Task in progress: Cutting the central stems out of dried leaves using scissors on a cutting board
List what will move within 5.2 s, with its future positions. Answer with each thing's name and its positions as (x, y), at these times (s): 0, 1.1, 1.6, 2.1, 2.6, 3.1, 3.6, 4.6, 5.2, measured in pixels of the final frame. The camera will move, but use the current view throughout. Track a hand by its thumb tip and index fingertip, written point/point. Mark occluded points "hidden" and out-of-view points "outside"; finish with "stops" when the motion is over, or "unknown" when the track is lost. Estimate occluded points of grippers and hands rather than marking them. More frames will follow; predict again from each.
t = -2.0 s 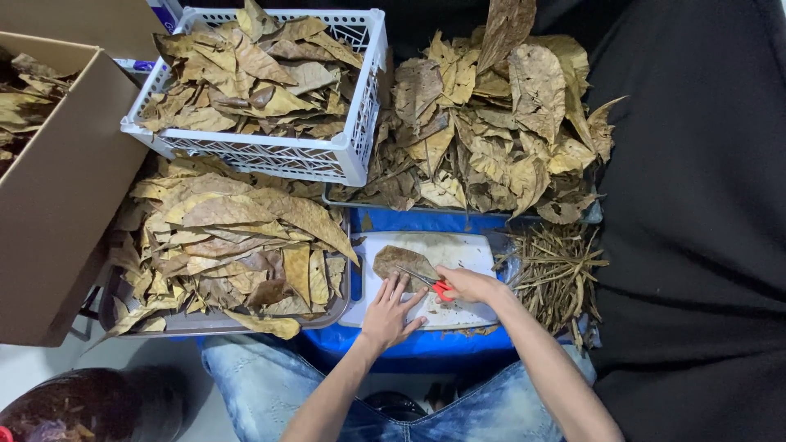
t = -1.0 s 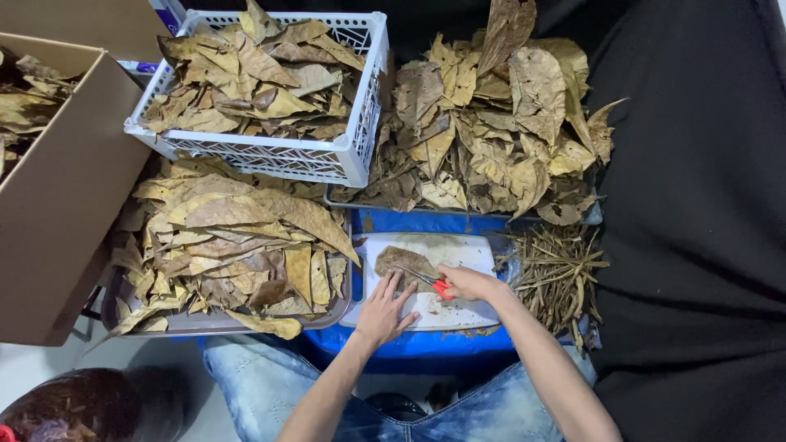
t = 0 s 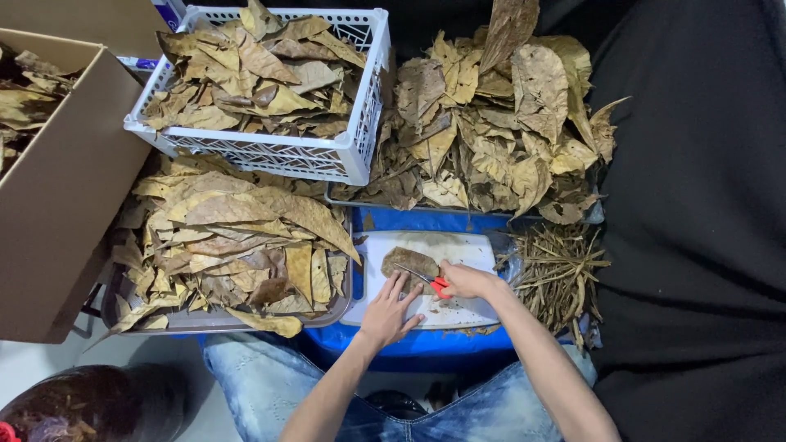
red-handled scissors: (431, 282) (429, 282) (428, 281) (427, 279) (424, 277) (432, 268) (469, 254) (475, 267) (475, 267)
brown dried leaf: (410, 266) (410, 267) (411, 268) (412, 268) (411, 269) (415, 282) (420, 283) (418, 283) (410, 290)
brown leaf half: hidden hidden hidden hidden hidden (422, 257) (422, 257) (421, 258) (281, 249)
right hand: (441, 298)/(446, 282) (443, 294)/(444, 282) (442, 293)/(440, 280) (440, 291)/(438, 281) (437, 290)/(431, 273) (444, 282)/(439, 272) (471, 268)/(470, 255) (436, 264)/(432, 255) (345, 237)/(329, 238)

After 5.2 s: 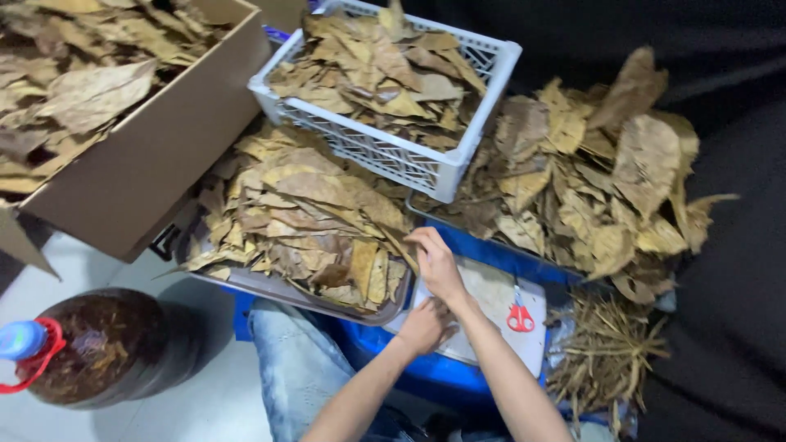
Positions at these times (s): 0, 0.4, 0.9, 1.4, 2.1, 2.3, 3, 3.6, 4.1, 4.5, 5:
red-handled scissors: (519, 312) (519, 312) (519, 312) (514, 304) (510, 317) (510, 324) (503, 319) stops
brown dried leaf: (452, 314) (465, 307) (453, 300) (457, 301) (454, 297) (453, 293) stops
brown leaf half: (400, 246) (334, 200) hidden hidden hidden hidden hidden hidden hidden hidden hidden
left hand: (456, 330)/(453, 318) (437, 310)/(432, 302) (457, 328)/(461, 306) (465, 333)/(464, 309) (470, 342)/(464, 306) (467, 336)/(463, 303) (465, 338)/(464, 305) (465, 335)/(467, 306) stops
right hand: (420, 246)/(405, 242) (348, 217)/(341, 203) (465, 283)/(466, 281) (513, 321)/(524, 312) (513, 341)/(517, 325) (517, 347)/(517, 330) (514, 344)/(513, 322) (516, 345)/(506, 318) (514, 341)/(504, 310) (514, 344)/(503, 315) (511, 336)/(501, 313)

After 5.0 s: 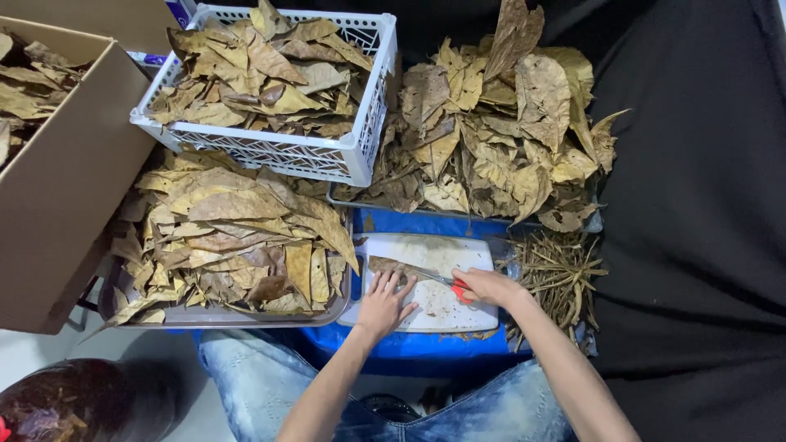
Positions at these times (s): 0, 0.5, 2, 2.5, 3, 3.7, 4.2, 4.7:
red-handled scissors: (451, 284) (449, 282) (439, 281) (435, 279) (435, 278) (433, 278) (439, 278) (428, 281)
right hand: (462, 297)/(450, 277) (460, 296)/(447, 277) (449, 294)/(439, 276) (443, 292)/(434, 275) (448, 291)/(447, 275) (446, 293)/(442, 276) (448, 294)/(445, 275) (437, 297)/(433, 278)

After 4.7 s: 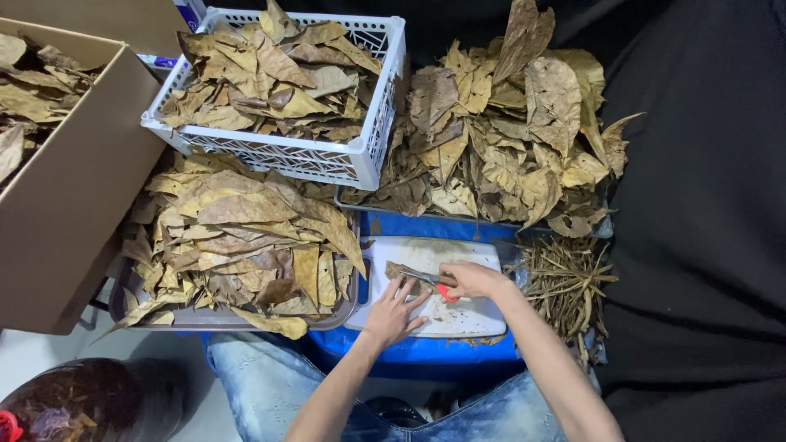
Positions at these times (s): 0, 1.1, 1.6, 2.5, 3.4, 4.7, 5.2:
brown dried leaf: (405, 275) (405, 275) (404, 276) (404, 278) (410, 285) (421, 287) (413, 285)
thin leaf stem: hidden hidden hidden hidden (448, 281) (583, 266) hidden
left hand: (428, 321)/(431, 294) (430, 321)/(431, 294) (430, 322)/(431, 295) (431, 321)/(430, 297) (417, 313)/(414, 297) (419, 307)/(419, 292) (401, 307)/(408, 287)
right hand: (445, 301)/(441, 281) (437, 297)/(430, 278) (434, 293)/(426, 276) (433, 290)/(428, 278) (458, 294)/(454, 286) (589, 276)/(585, 270) (426, 298)/(424, 289)

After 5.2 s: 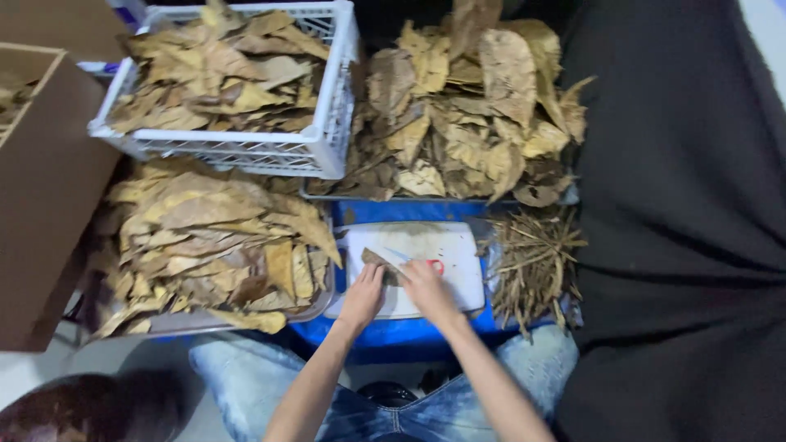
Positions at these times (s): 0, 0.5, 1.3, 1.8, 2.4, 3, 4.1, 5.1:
brown dried leaf: (384, 266) (375, 266) (248, 246) stops
broad gray-brown dried leaf: hidden hidden hidden hidden (429, 123) (408, 94) (379, 283) (363, 284)
left hand: (380, 291)/(384, 270) (370, 266)/(376, 261) (224, 252)/(232, 230) (306, 239)/(310, 224) (396, 185)/(387, 152) (404, 184)/(393, 148) (410, 309)/(404, 269) (395, 282)/(390, 265)
right hand: (402, 279)/(400, 270) (388, 272)/(385, 264) (276, 236)/(260, 223) (309, 253)/(308, 239) (400, 164)/(403, 138) (450, 94)/(445, 90) (416, 262)/(409, 258) (431, 286)/(439, 278)

